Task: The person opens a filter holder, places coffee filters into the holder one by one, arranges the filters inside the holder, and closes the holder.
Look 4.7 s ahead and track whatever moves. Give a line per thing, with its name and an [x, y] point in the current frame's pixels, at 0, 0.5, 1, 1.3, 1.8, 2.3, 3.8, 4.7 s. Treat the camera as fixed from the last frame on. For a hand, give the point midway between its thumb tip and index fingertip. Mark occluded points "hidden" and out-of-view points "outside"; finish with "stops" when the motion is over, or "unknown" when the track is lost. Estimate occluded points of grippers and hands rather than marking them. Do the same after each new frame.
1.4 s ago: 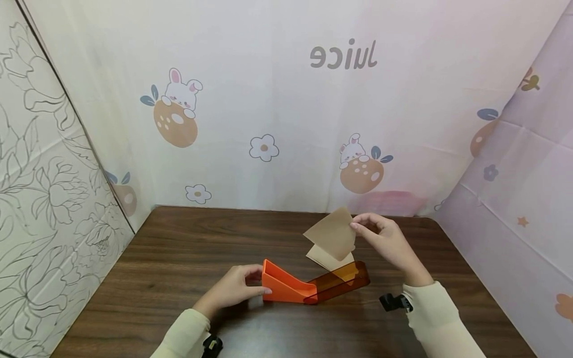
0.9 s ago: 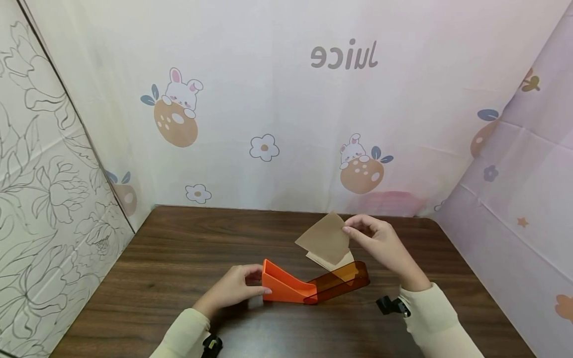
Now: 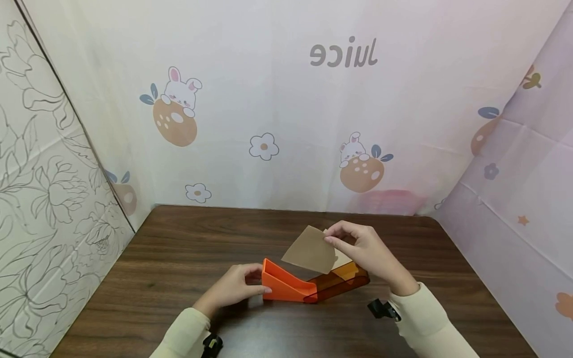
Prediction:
brown paper coffee filter: [310, 251] [303, 259] [299, 266] [296, 269] [293, 273] [290, 276] stops
right hand: [334, 242] [323, 251] [316, 258] [312, 262] [305, 267] [300, 271] [296, 277] [296, 273]

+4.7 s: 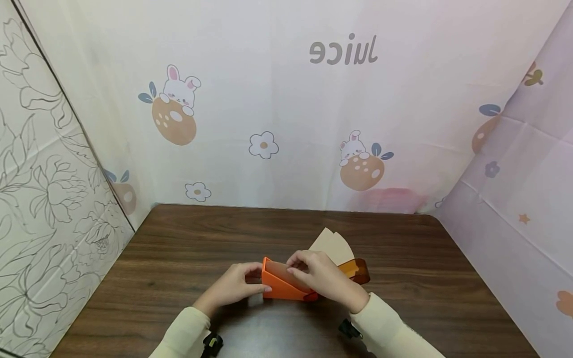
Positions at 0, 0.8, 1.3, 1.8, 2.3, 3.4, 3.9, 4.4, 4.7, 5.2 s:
right hand: [295, 272] [297, 267] [301, 263] [323, 244] [341, 233] [358, 236] [357, 244] [358, 252] stops

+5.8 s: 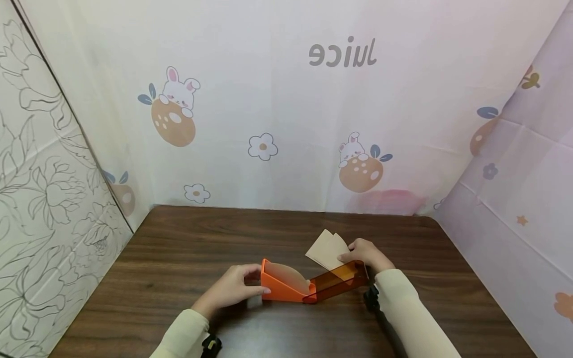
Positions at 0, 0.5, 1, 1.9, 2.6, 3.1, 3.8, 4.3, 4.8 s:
brown paper coffee filter: [333, 252] [334, 251] [334, 252] [335, 252] [335, 249] [337, 247] [336, 241] [332, 236] [323, 234]
right hand: [353, 262] [353, 260] [352, 259] [357, 255] [357, 247] [359, 242] [357, 235] [354, 232] [348, 231]

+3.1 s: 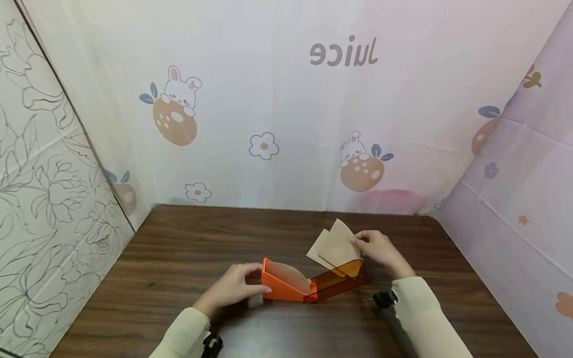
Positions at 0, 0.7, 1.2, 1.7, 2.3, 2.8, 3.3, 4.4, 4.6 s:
brown paper coffee filter: [338, 246] [336, 241] [332, 236] [324, 234] [310, 246] [300, 257] [295, 265] [289, 273] [287, 274]
right hand: [360, 241] [358, 235] [355, 231] [349, 231] [333, 241] [321, 251] [312, 261] [302, 269] [301, 269]

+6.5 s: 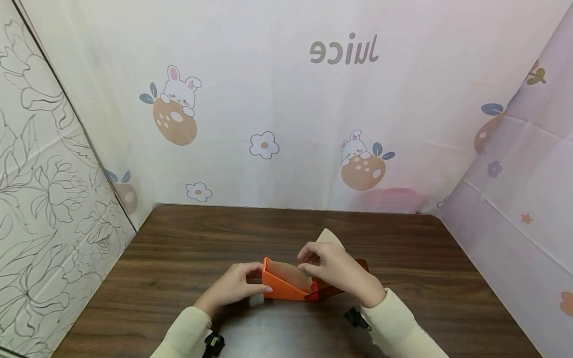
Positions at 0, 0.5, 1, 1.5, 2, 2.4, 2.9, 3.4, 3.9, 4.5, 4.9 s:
brown paper coffee filter: [328, 238] [328, 238] [328, 238] [328, 238] [328, 238] [328, 238] [328, 238] [330, 250] stops
right hand: [308, 267] [317, 257] [337, 244] [348, 240] [352, 235] [354, 233] [353, 239] [347, 244] stops

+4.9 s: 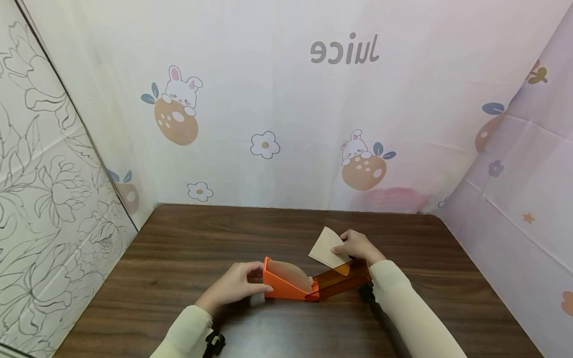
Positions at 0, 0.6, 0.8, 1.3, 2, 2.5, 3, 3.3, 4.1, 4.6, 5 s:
brown paper coffee filter: [328, 249] [329, 249] [330, 248] [330, 246] [335, 242] [335, 239] [335, 235] [332, 233] [318, 238] [307, 246] [300, 255]
right hand: [346, 246] [349, 246] [349, 246] [350, 242] [354, 236] [355, 233] [357, 227] [355, 226] [341, 232] [329, 239] [320, 247]

